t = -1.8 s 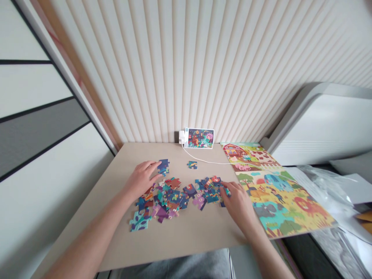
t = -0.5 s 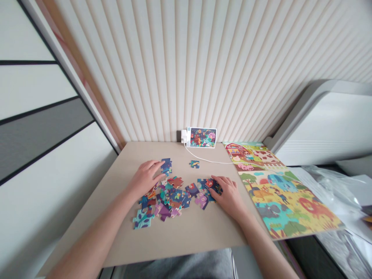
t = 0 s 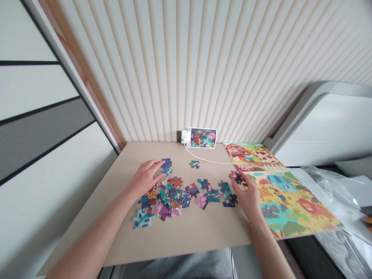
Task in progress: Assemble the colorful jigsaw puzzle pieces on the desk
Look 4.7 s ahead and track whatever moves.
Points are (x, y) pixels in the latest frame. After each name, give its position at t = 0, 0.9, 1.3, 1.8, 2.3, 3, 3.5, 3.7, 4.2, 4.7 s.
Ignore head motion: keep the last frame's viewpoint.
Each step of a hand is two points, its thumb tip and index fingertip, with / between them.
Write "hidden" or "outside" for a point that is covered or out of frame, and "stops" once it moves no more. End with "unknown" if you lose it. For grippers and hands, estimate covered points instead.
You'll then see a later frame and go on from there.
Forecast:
dark puzzle piece with red creature: (237, 177) (224, 184) (223, 183) (222, 181) (226, 176) (232, 192) (231, 194) stops
right hand: (233, 181)/(238, 171) (225, 186)/(226, 176) (223, 186)/(223, 174) (221, 185)/(220, 174) (224, 180)/(225, 170) (233, 197)/(232, 184) (232, 200)/(230, 185) (233, 201)/(230, 186) (235, 199)/(234, 186) (233, 201)/(230, 186)

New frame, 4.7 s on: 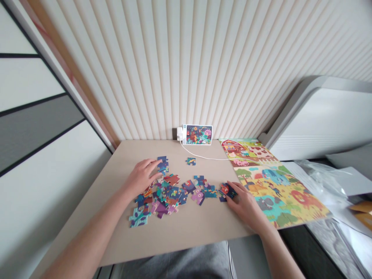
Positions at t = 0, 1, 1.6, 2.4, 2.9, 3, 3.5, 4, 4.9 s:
dark puzzle piece with red creature: (228, 190) (230, 184) (228, 182) stops
indigo patterned puzzle piece: (163, 166) (161, 165) (141, 186) (142, 188) hidden hidden hidden (143, 186) (143, 186)
dark blue corner puzzle piece: (223, 198) (223, 198) (223, 198) (224, 196) (224, 179) (219, 173) (209, 166) (209, 165) (209, 163)
yellow, green and red puzzle piece: hidden hidden (130, 194) hidden hidden hidden hidden (127, 193) (124, 186)
left hand: (162, 173)/(163, 161) (160, 172)/(161, 160) (138, 197)/(140, 182) (140, 196)/(143, 183) (168, 167)/(173, 163) (165, 166)/(170, 162) (151, 166)/(155, 163) (136, 163)/(142, 160) (122, 193)/(125, 180)
right hand: (229, 196)/(226, 181) (232, 189)/(230, 179) (231, 188)/(228, 177) (223, 200)/(224, 189) (228, 177)/(223, 173) (222, 170)/(218, 163) (211, 169)/(207, 167) (194, 167)/(190, 164) (194, 172)/(191, 164)

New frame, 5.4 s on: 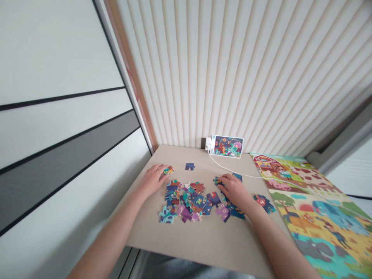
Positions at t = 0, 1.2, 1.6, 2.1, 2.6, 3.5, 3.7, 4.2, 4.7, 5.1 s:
indigo patterned puzzle piece: (172, 187) (165, 172) (167, 174) (176, 177) (180, 184) hidden hidden hidden hidden hidden
teal puzzle piece with yellow streak: (218, 181) (218, 181) (214, 180) (208, 181) (180, 187) (211, 178) stops
rust brown puzzle piece: hidden (173, 186) (173, 186) (173, 186) (173, 186) (173, 185) (170, 174) (168, 169) stops
left hand: (169, 175)/(171, 167) (167, 180)/(167, 168) (168, 178)/(171, 171) (174, 179)/(175, 176) (180, 187)/(181, 185) (172, 192)/(174, 179) (170, 181)/(171, 170) (169, 175)/(169, 166) (174, 192)/(177, 180) (174, 188)/(174, 179)
right hand: (220, 184)/(217, 180) (220, 184)/(216, 174) (221, 181)/(218, 173) (215, 179)/(215, 172) (188, 184)/(186, 179) (221, 178)/(220, 174) (220, 180)/(219, 176) stops

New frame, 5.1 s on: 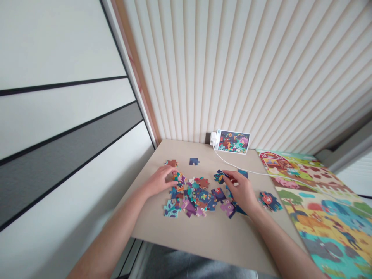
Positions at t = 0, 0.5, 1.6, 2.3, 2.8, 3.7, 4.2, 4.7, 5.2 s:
teal puzzle piece with yellow streak: (219, 177) (219, 176) (213, 177) (195, 183) (180, 163) (171, 163) stops
turquoise and purple puzzle piece: (178, 178) (179, 177) (185, 187) (191, 191) (202, 178) (217, 174) stops
left hand: (177, 182)/(178, 174) (175, 175)/(178, 171) (181, 182)/(181, 183) (190, 187)/(190, 188) (177, 169)/(180, 167) (171, 168)/(172, 163) (182, 185)/(183, 176) (181, 182)/(184, 171) (181, 180)/(184, 172)
right hand: (225, 177)/(222, 173) (225, 176)/(223, 172) (218, 177)/(217, 175) (201, 187)/(199, 189) (209, 180)/(207, 183) (224, 174)/(222, 175) (212, 186)/(206, 181) (208, 187)/(205, 181) (210, 185)/(209, 181)

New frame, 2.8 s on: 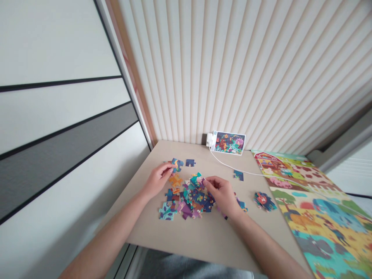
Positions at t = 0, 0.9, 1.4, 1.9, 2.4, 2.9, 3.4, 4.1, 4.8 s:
teal puzzle piece with yellow streak: (176, 165) (167, 165) (167, 164) (167, 164) (167, 164) hidden hidden hidden hidden
turquoise and purple puzzle piece: (198, 180) (213, 175) stops
orange puzzle piece: (176, 181) (176, 181) (176, 181) (175, 178) (177, 177) (170, 166) (166, 163) (167, 165) (168, 166)
reddish brown puzzle piece with pale tips: (198, 184) (198, 184) (198, 184) (197, 185) (199, 183) (199, 183) (199, 184) (200, 181) (207, 182)
left hand: (173, 171)/(175, 169) (166, 170)/(168, 165) (177, 187)/(179, 178) (177, 184)/(180, 172) (176, 182)/(180, 174) (166, 164)/(170, 163) (165, 163)/(163, 157) (165, 164)/(166, 160) (198, 182)/(209, 170)
right hand: (204, 181)/(203, 184) (219, 176)/(218, 177) (208, 187)/(202, 182) (204, 189)/(201, 182) (206, 187)/(205, 182) (209, 184)/(206, 182) (208, 186)/(207, 186) (210, 183)/(209, 185) (216, 184)/(213, 185)

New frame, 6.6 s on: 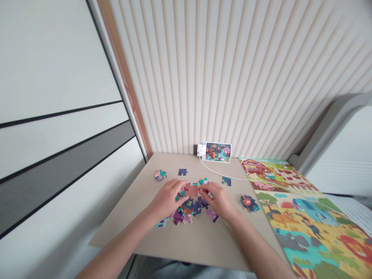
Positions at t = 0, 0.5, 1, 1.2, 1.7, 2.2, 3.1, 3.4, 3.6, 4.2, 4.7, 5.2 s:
reddish brown puzzle piece with pale tips: (192, 191) (162, 173) stops
blue puzzle piece with orange swirl: hidden hidden hidden hidden hidden hidden hidden hidden (182, 207) (180, 205) (184, 199) (192, 202)
left hand: (187, 196)/(189, 185) (161, 177)/(161, 169) (160, 179)/(158, 172) (160, 179)/(158, 172) (160, 180)/(158, 173) (170, 192)/(175, 183) (185, 215)/(186, 200) (183, 214)/(185, 200) (181, 213)/(184, 200) (179, 210)/(182, 197) (184, 205)/(184, 191) (183, 204)/(186, 191)
right hand: (202, 192)/(198, 189) (204, 190)/(199, 189) (203, 190)/(199, 190) (203, 191)/(198, 191) (203, 191)/(198, 191) (202, 192)/(198, 192) (194, 216)/(191, 201) (196, 214)/(193, 200) (197, 210)/(196, 199) (199, 209)/(199, 198) (192, 204)/(189, 201) (195, 196)/(194, 200)

